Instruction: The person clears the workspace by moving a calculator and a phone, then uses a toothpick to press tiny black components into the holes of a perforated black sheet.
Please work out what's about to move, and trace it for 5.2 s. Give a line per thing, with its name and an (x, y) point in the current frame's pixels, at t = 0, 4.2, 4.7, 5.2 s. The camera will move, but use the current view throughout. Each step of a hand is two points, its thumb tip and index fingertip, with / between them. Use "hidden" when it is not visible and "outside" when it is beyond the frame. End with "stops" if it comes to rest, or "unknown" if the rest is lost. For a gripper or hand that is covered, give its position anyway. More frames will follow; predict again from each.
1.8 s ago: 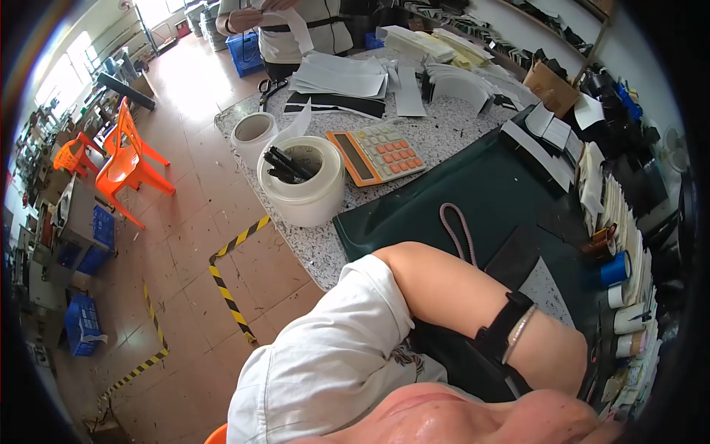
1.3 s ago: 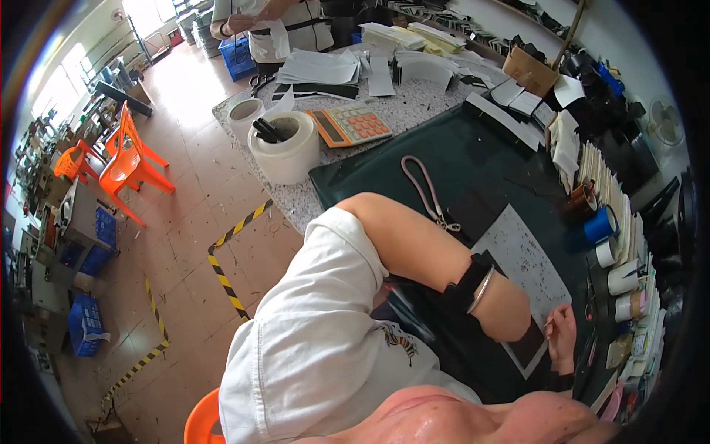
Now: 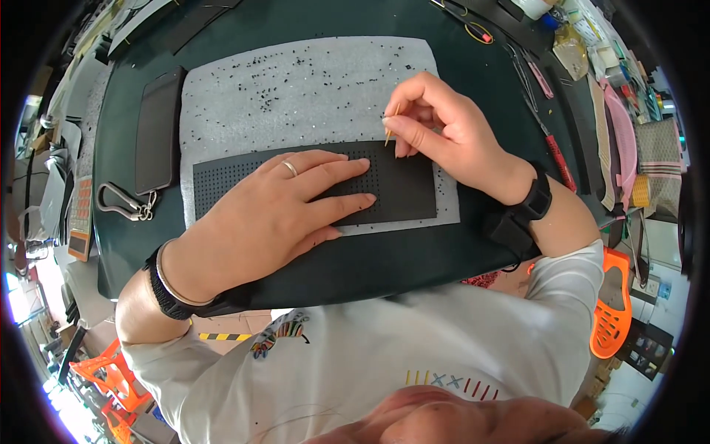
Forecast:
wooden toothpick: (392, 124) (388, 165) (382, 172) (381, 182)
right hand: (390, 126)/(393, 117) (388, 168)/(389, 158) (388, 167)/(388, 163) (388, 175)/(388, 169)

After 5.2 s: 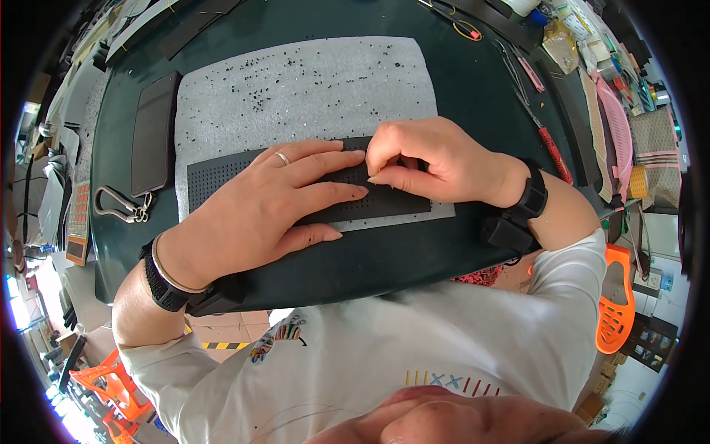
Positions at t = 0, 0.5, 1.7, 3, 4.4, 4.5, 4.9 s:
wooden toothpick: (372, 179) (372, 189) (430, 133) (438, 139) (406, 133) (416, 120) (353, 173)
black smartphone: (155, 133) (155, 133) (155, 133) (162, 100) (125, 159) stops
right hand: (378, 171)/(379, 165) (382, 188)/(380, 179) (420, 127)/(424, 122) (430, 129)/(433, 122) (404, 129)/(409, 123) (409, 120)/(414, 113) (356, 178)/(353, 166)

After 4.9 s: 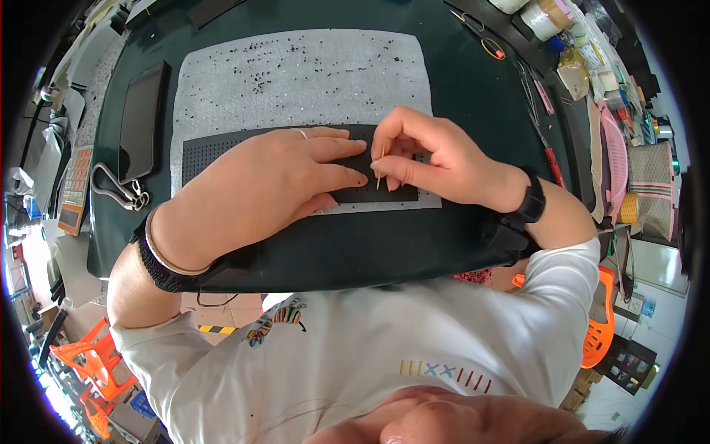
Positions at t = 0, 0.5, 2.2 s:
wooden toothpick: (380, 166) (374, 186) (374, 160)
right hand: (382, 172)/(381, 160) (381, 181)/(381, 172) (382, 157)/(379, 148)

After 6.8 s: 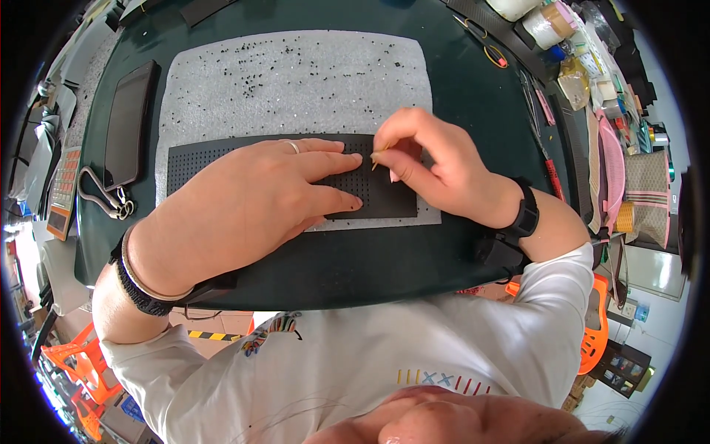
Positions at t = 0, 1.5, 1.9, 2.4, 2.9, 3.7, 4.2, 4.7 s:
wooden toothpick: (376, 162) (377, 182) (371, 194) (372, 204) (375, 202) (382, 176) stops
left hand: (306, 219)/(350, 200) (305, 212)/(353, 203) (309, 207)/(350, 200) (311, 207)/(350, 198) (312, 207)/(355, 199) (309, 204)/(355, 199) (305, 208)/(357, 200) (299, 210)/(361, 203)
right hand: (383, 158)/(382, 147) (383, 180)/(380, 166) (379, 192)/(378, 184) (381, 198)/(380, 192) (385, 195)/(383, 186) (387, 176)/(386, 167) stops

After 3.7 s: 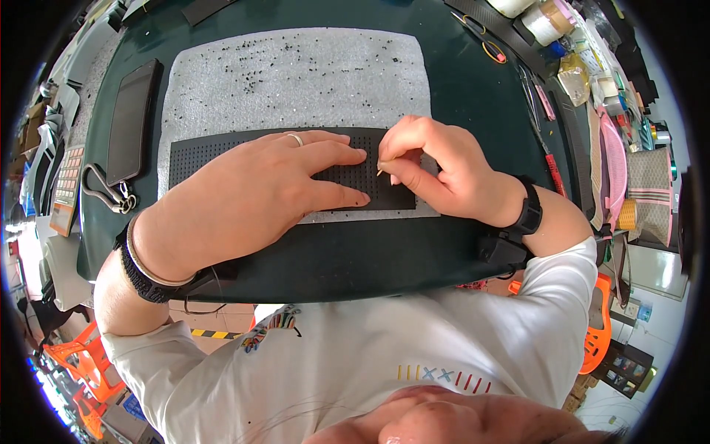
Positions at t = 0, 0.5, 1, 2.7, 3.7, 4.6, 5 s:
wooden toothpick: (380, 169) (376, 173) (379, 168) (389, 123) (386, 144) (382, 155) (384, 163)
right hand: (386, 169)/(385, 160) (386, 167)/(386, 159) (386, 166)/(387, 158) (389, 125)/(392, 115) (390, 140)/(392, 129) (386, 155)/(387, 143) (390, 158)/(393, 147)

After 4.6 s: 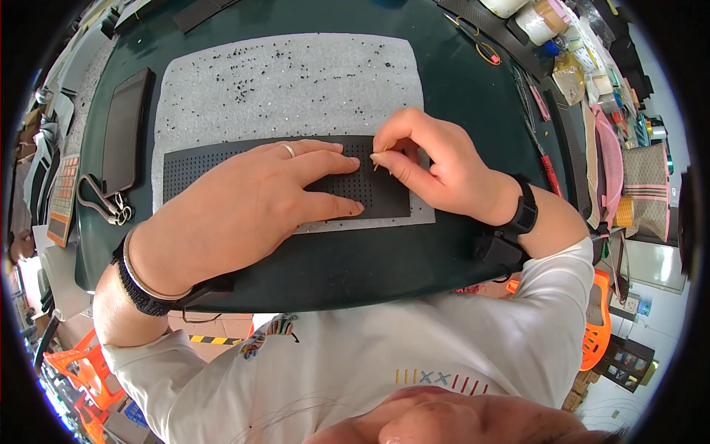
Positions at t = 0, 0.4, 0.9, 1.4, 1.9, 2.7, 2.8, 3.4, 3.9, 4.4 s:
wooden toothpick: (376, 162) (378, 171) (376, 175) (391, 156) (380, 176) (375, 185) (379, 182) (378, 191) (374, 202) (381, 198)
left hand: (297, 215)/(352, 206) (296, 217)/(351, 205) (295, 215)/(351, 205) (310, 220)/(356, 205) (323, 227)/(361, 210) (322, 228)/(362, 209) (321, 228)/(361, 210) (317, 226)/(362, 209) stops
right hand: (381, 161)/(381, 149) (385, 165)/(387, 154) (381, 173)/(383, 161) (391, 158)/(392, 148) (386, 171)/(384, 161) (383, 179)/(386, 170) (383, 183)/(384, 175) (384, 191)/(383, 183) (383, 199)/(382, 192) (388, 199)/(389, 190)

